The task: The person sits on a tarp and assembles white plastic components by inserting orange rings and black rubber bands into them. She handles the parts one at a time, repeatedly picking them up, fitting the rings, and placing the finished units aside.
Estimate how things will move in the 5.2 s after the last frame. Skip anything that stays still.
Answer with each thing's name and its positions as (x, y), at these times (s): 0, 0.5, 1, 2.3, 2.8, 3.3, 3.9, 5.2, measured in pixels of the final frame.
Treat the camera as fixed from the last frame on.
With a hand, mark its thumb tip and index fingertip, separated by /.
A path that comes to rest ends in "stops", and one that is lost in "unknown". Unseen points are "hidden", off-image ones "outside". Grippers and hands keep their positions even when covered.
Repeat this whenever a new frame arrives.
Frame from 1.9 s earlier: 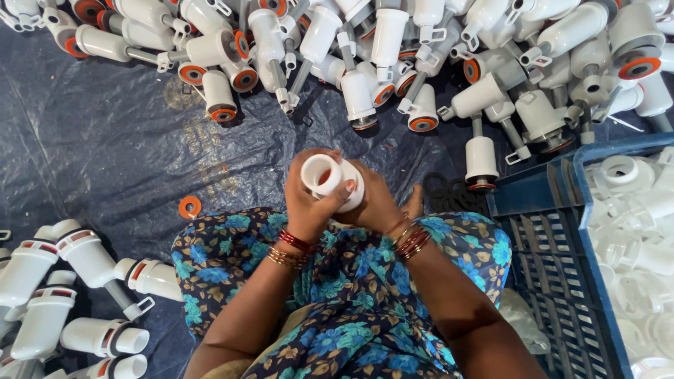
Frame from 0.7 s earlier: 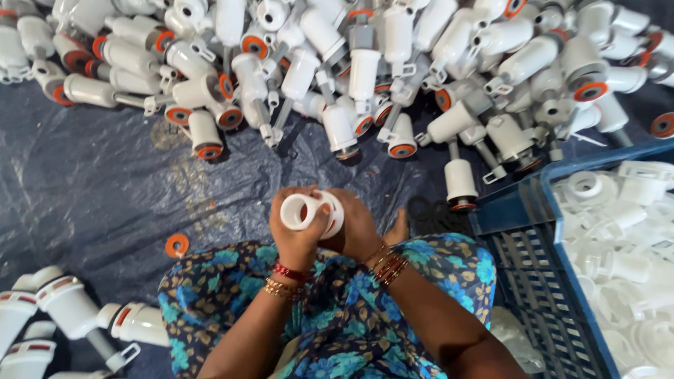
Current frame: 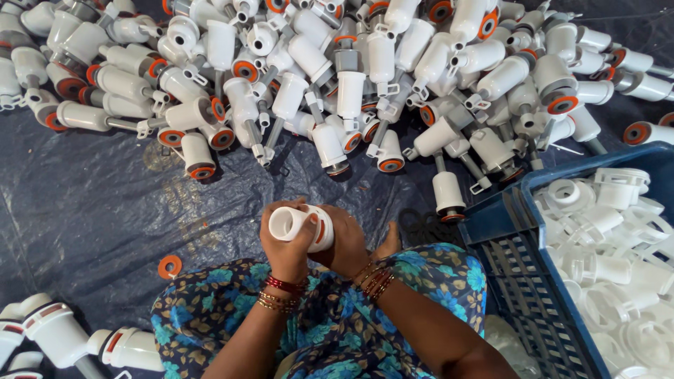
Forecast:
white flush valve with slotted threaded base: (303, 227) (310, 246) (316, 237) (303, 235) (309, 241) (306, 234) (314, 269) (294, 239)
left hand: (311, 220)/(294, 206) (322, 255)/(320, 235) (331, 240)/(320, 225) (320, 229)/(293, 217) (323, 243)/(310, 225) (324, 229)/(302, 215) (334, 279)/(327, 258) (310, 238)/(283, 214)
right hand: (300, 247)/(316, 208) (311, 287)/(303, 234) (314, 266)/(315, 218) (298, 249)/(306, 217) (302, 259)/(307, 222) (300, 247)/(310, 212) (316, 295)/(306, 254) (294, 259)/(304, 219)

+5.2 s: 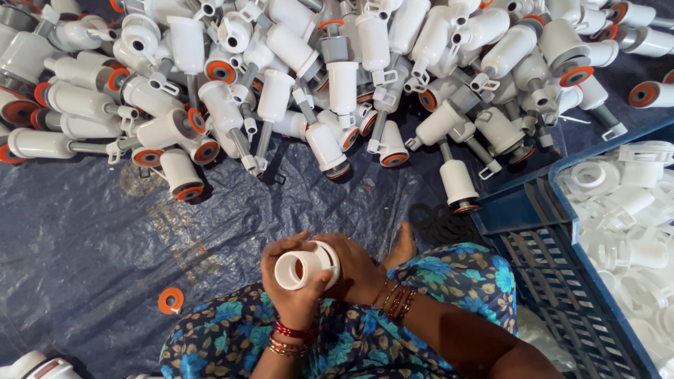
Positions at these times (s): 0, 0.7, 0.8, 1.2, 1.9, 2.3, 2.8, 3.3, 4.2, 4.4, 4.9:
white flush valve with slotted threaded base: (309, 266) (318, 299) (319, 291) (312, 245) (326, 245) (326, 276) outside (299, 244) (332, 240) (333, 237) (326, 241)
black rubber ring: hidden hidden hidden hidden hidden hidden hidden hidden (397, 160) (342, 218) (326, 234)
left hand: (329, 268)/(293, 242) (329, 300)/(314, 280) (326, 298)/(315, 278) (327, 266)/(301, 248) (299, 378)/(287, 336) outside outside (328, 262)/(305, 245) (340, 267)/(320, 242) (315, 278)/(319, 237) (310, 252)/(321, 231)
right hand: (309, 286)/(315, 240) (316, 317)/(314, 267) (324, 318)/(309, 269) (320, 278)/(326, 234) (329, 350)/(363, 308) outside/(368, 332) outside (417, 203)/(419, 196) (393, 181)/(393, 170) (354, 243)/(344, 229) (343, 254)/(338, 229)

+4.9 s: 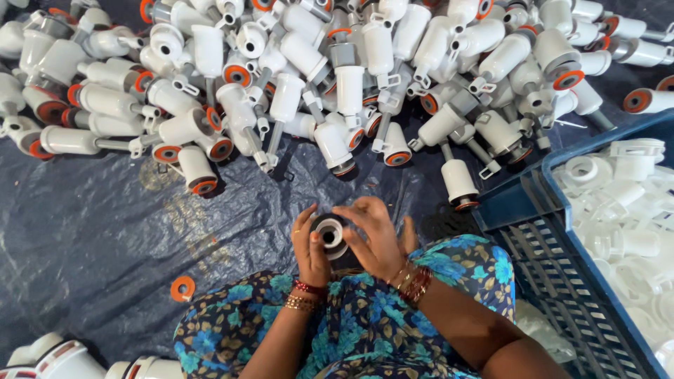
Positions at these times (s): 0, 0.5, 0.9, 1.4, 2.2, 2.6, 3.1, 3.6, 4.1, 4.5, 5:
white flush valve with slotted threaded base: (330, 236) (325, 261) (328, 244) (324, 223) outside (11, 377) stops
black rubber ring: (330, 233) (329, 241) (328, 247) (320, 223) (151, 289) (16, 342) stops
white and grey valve body with orange seal: (442, 123) (442, 123) (442, 123) (442, 123) (445, 123) (441, 124) (389, 133) (319, 241) (308, 238) (307, 231) (324, 225)
left hand: (316, 233)/(326, 217) (312, 235)/(329, 227) (306, 239)/(318, 214) (322, 244)/(304, 210) outside (250, 253)/(230, 236) (315, 242)/(292, 217) (317, 275)/(295, 237) (303, 263)/(289, 245) (295, 251)/(291, 241) (308, 250)/(321, 232)
right hand: (347, 234)/(342, 212) (315, 265)/(313, 232) (320, 253)/(316, 218) (331, 248)/(324, 205) (420, 126)/(442, 110) (434, 112)/(462, 102) (383, 160)/(400, 154) (328, 254)/(323, 240) (514, 232)/(532, 221) (599, 250)/(629, 226) (359, 261)/(363, 230)

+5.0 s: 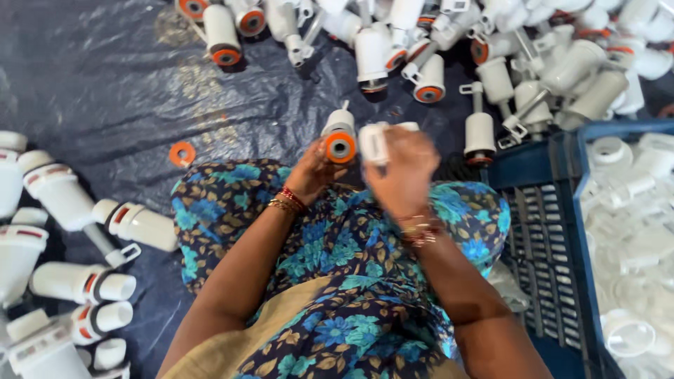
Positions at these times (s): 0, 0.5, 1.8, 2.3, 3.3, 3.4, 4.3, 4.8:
white and grey valve body with orange seal: (339, 134) (330, 119) (348, 123) (348, 122) (343, 135) (342, 136) (345, 134) (344, 130)
white slotted threaded base: (381, 142) (347, 150) (344, 166) (348, 165) (340, 191) (340, 189) (338, 193) (339, 194)
left hand: (322, 146)/(337, 136) (330, 138)/(345, 135) (336, 152)/(336, 141) (338, 156)/(334, 143) (340, 179)/(338, 165) (340, 176)/(338, 163) (339, 182)/(338, 166) (338, 183)/(337, 169)
right hand: (371, 167)/(386, 136) (372, 154)/(378, 135) (352, 157)/(360, 146) (359, 155)/(362, 144) (340, 179)/(345, 168) (342, 177)/(347, 165) (339, 183)/(347, 172) (340, 185)/(347, 172)

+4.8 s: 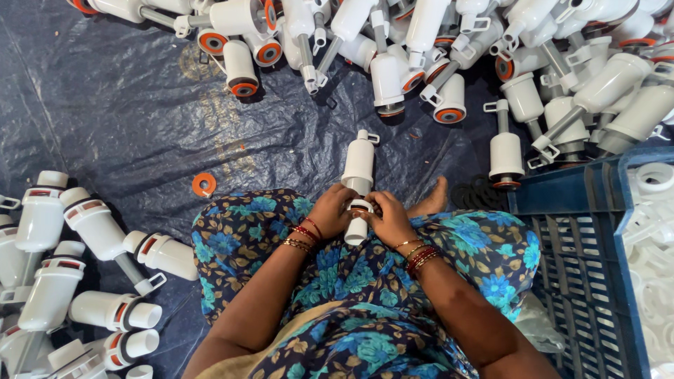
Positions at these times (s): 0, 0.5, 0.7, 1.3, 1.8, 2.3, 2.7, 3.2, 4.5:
white and grey valve body with orange seal: (359, 164) (360, 166) (359, 163) (359, 153) (363, 160) (363, 192) (366, 179) (401, 172) (395, 209)
white slotted threaded base: (357, 223) (358, 227) (356, 220) (353, 194) (350, 190) (295, 201) (315, 167) (376, 143) (382, 174)
left hand: (356, 212)/(355, 197) (354, 215)/(357, 203) (355, 207)/(354, 194) (366, 215)/(348, 174) (355, 209)/(346, 168) (254, 205)/(308, 180) (331, 168)/(323, 136) (403, 156)/(395, 127) (399, 191)/(393, 157)
right hand: (359, 214)/(366, 199) (360, 220)/(364, 203) (358, 210)/(364, 195) (365, 194)/(369, 183) (362, 199)/(373, 169) (366, 207)/(369, 165) (360, 202)/(364, 150) (373, 189)/(400, 141) (377, 237)/(373, 167)

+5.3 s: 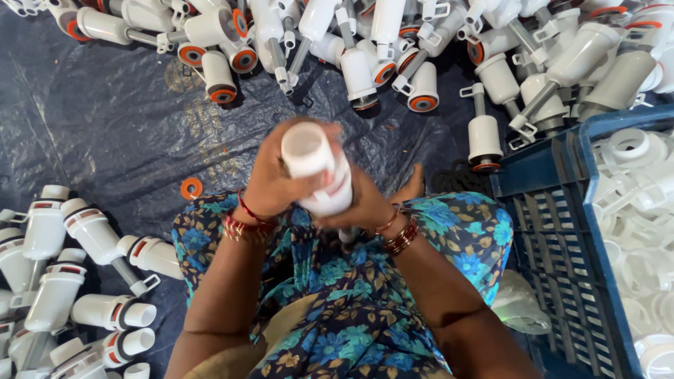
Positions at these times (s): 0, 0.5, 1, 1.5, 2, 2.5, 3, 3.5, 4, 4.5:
white and grey valve body with orange seal: (331, 194) (338, 165) (339, 173) (339, 198) (331, 178) (330, 181) (331, 190) (329, 147) (345, 131) (332, 184)
white slotted threaded base: (312, 159) (308, 148) (307, 160) (306, 181) (300, 169) (299, 174) (302, 184) (279, 111) (294, 97) (297, 174)
left hand: (326, 181)/(323, 146) (331, 142)/(311, 129) (336, 150)/(309, 135) (331, 184)/(315, 162) (326, 163)/(297, 145) (327, 165)/(292, 150) (327, 183)/(306, 164) (293, 103)/(279, 89) (284, 84)/(285, 76) (315, 161)/(298, 151)
right hand: (316, 221)/(315, 162) (314, 184)/(341, 138) (316, 182)/(344, 149) (316, 223)/(322, 165) (309, 189)/(325, 149) (305, 189)/(326, 152) (301, 203)/(321, 165) (331, 178)/(369, 111) (333, 169)/(370, 110) (305, 200)/(326, 156)

